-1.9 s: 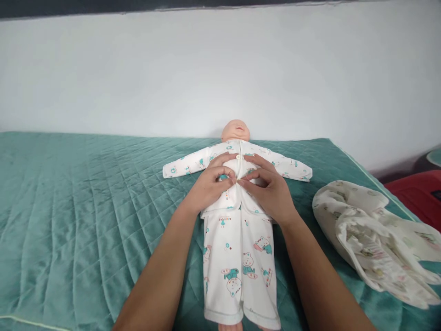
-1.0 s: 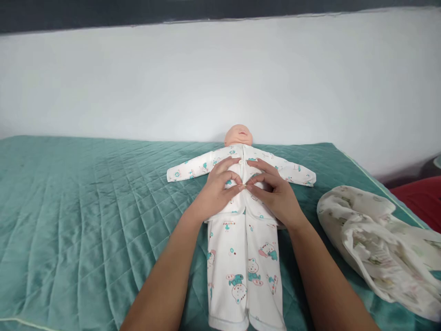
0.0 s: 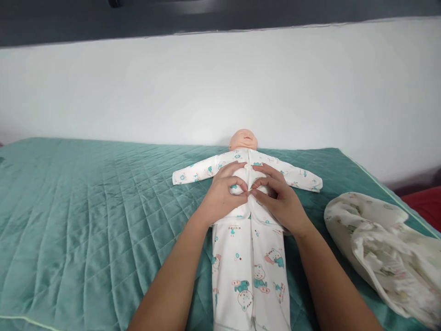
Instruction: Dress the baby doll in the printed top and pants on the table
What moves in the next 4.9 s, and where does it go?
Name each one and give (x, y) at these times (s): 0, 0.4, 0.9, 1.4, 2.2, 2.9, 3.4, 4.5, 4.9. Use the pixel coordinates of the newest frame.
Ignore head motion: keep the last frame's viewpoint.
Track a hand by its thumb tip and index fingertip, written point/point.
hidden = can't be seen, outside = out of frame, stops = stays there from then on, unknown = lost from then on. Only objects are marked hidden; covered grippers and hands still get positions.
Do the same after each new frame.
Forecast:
white top with teal print: (248, 182) (248, 182) (249, 182) (249, 182) (247, 182) (227, 181) (216, 171) (220, 167) (220, 167)
left hand: (247, 192)/(248, 194) (245, 192)/(246, 194) (244, 192)/(246, 194) (247, 189)/(249, 191) (250, 189)/(246, 191) (219, 165)/(214, 169) (208, 167)/(209, 160) (215, 165)/(221, 157) (214, 169)/(218, 156)
right hand: (251, 190)/(252, 190) (254, 189)/(253, 190) (255, 189)/(254, 191) (251, 189)/(251, 191) (260, 185)/(264, 187) (268, 179)/(281, 187) (272, 175)/(279, 168) (274, 178)/(268, 165) (274, 175)/(270, 175)

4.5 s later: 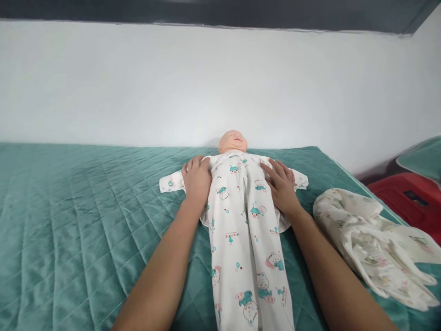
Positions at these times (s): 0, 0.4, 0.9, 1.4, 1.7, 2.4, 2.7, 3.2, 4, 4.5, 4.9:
baby doll: (238, 186) (238, 186) (238, 186) (238, 186) (238, 186) (238, 186) (238, 186) (240, 185) (255, 182) (255, 182) (248, 185)
white top with teal print: (211, 170) (210, 170) (204, 191) (204, 192) (204, 193) (204, 191) (203, 200) (204, 203) (210, 197) (211, 199) (205, 203)
left hand: (205, 169)/(211, 159) (205, 172)/(208, 158) (196, 173)/(194, 163) (197, 172)/(196, 163) (197, 173)/(196, 163) (195, 168)/(204, 160) (196, 166)/(201, 158) (195, 167)/(198, 154) (187, 170)/(196, 158) (189, 175)/(197, 165) (186, 167)/(189, 166)
right hand: (265, 178)/(259, 166) (265, 176)/(261, 175) (282, 179)/(275, 169) (277, 178)/(270, 178) (271, 178)/(268, 176) (277, 171)/(274, 168) (215, 163)/(211, 155) (203, 170)/(203, 170) (218, 158)/(217, 153) (216, 156)/(216, 150) (209, 164)/(209, 160)

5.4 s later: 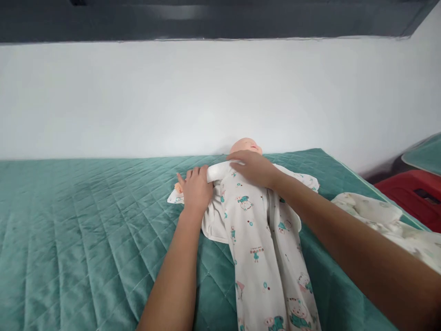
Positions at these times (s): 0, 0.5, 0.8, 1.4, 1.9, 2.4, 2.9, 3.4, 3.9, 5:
baby doll: (253, 194) (247, 190) (253, 193) (240, 192) (232, 191) (222, 190) (224, 192) (235, 190) stops
white top with teal print: (216, 216) (215, 222) (283, 197) (284, 205) (279, 199) (270, 196) (276, 199) (287, 195) stops
white pants with teal print: (267, 250) (267, 250) (267, 250) (267, 250) (267, 250) (267, 250) (267, 250) (258, 242) (253, 244) (261, 286)
left hand: (208, 180)/(208, 169) (222, 175)/(226, 164) (275, 168)/(274, 170) (276, 177)/(273, 169) (271, 181)/(272, 177) (256, 163)/(259, 159) (262, 170)/(264, 166) (241, 167)/(239, 163) (233, 176)/(226, 171) (227, 214)/(222, 217)
right hand: (233, 163)/(226, 162) (280, 175)/(270, 166) (282, 172)/(278, 169) (286, 172)/(280, 175) (291, 174)/(283, 174) (296, 170)/(293, 168) (304, 169)/(308, 164) (258, 172)/(253, 162) (243, 188)/(243, 164) (248, 194)/(253, 196)

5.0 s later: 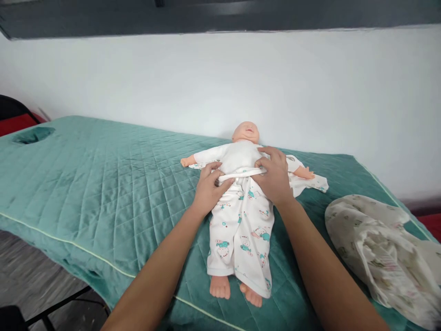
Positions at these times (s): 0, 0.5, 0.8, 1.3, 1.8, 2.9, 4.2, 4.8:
white pants with teal print: (241, 228) (239, 234) (241, 227) (241, 226) (239, 234) (240, 238) (239, 270) outside
left hand: (230, 179)/(226, 181) (217, 183)/(220, 183) (223, 175)/(225, 175) (224, 182)/(226, 183) (223, 199)/(223, 197) (243, 269)/(235, 223) (230, 292)/(236, 270) unknown
right hand: (253, 170)/(256, 170) (259, 203)/(261, 208) (258, 191)/(262, 192) (259, 189)/(267, 189) (259, 210)/(267, 223) (254, 231)/(263, 246) (255, 282)/(251, 264) unknown

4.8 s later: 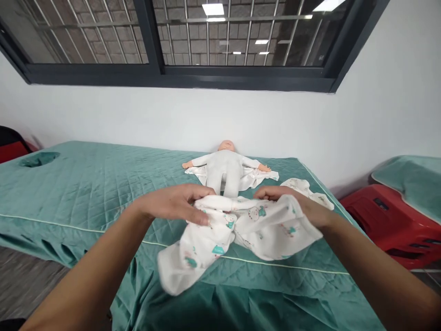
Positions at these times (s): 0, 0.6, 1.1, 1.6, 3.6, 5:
baby doll: (225, 168) (225, 168) (225, 168) (225, 168) (162, 159) (163, 161)
white top with teal print: (251, 176) (251, 176) (251, 176) (251, 176) (229, 181) (224, 235)
white pants with teal print: (234, 228) (232, 203) (211, 177) (176, 209) (189, 214) (216, 249)
left hand: (211, 223)/(212, 216) (208, 154)/(187, 154) (191, 84)/(158, 104) (195, 163)/(185, 175) (151, 164)/(148, 161) (214, 225)/(214, 203)
right hand: (266, 212)/(258, 209) (282, 155)/(272, 158) (249, 88)/(242, 88) (192, 184)/(187, 168) (209, 149)/(212, 158) (210, 240)/(202, 223)

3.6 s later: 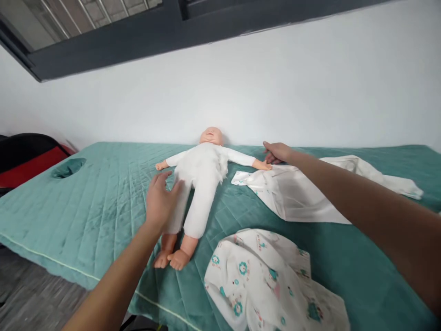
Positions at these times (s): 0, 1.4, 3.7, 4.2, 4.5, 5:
cream floral baby garment: (376, 175) (376, 175) (376, 175) (376, 175) (376, 175) (435, 235)

